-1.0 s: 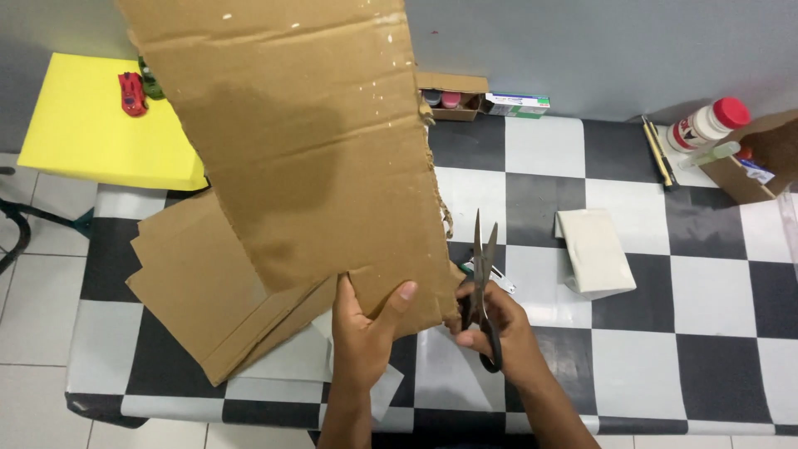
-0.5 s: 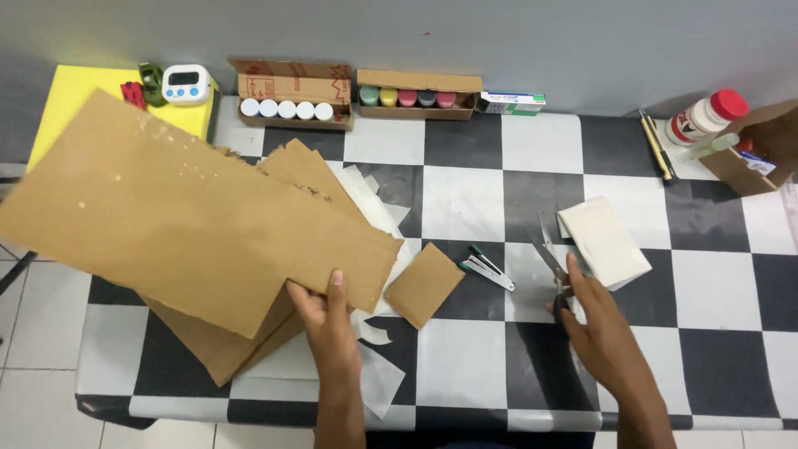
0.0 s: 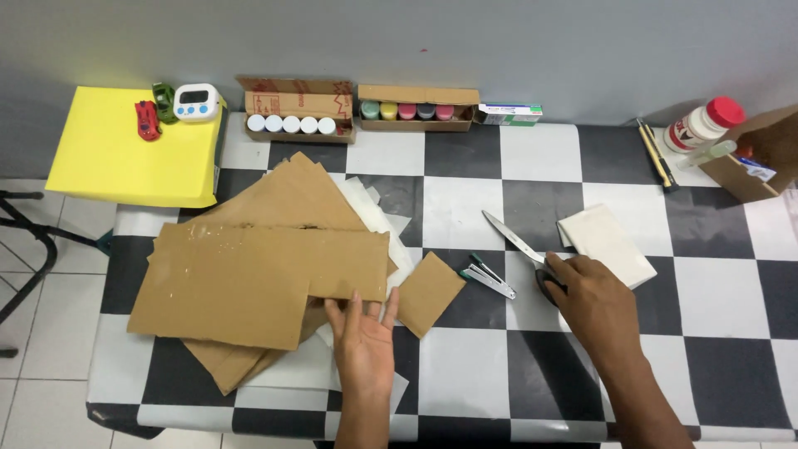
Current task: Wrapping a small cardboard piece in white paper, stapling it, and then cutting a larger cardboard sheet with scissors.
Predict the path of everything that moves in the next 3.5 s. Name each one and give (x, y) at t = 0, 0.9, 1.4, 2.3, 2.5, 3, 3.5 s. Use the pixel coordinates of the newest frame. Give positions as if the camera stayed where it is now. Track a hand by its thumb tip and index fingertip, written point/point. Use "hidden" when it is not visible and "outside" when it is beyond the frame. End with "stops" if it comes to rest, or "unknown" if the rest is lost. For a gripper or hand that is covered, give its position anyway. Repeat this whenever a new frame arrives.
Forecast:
black-handled scissors: (534, 257) (537, 240) stops
torn white paper sheet: (394, 387) (356, 375) (351, 343) (409, 283) (395, 284) (405, 303) (405, 316)
left hand: (353, 296)/(332, 274) (314, 332)/(319, 271) (321, 330)/(319, 270) (324, 297)/(325, 282) (310, 290)/(331, 293) (364, 334)/(349, 347) (347, 362)/(351, 347)
right hand: (550, 285)/(551, 257) (366, 378)/(369, 332) (425, 321)/(429, 327) (500, 224)/(500, 209) (478, 250)/(489, 214) (460, 283)/(458, 262) (446, 295)/(421, 283)

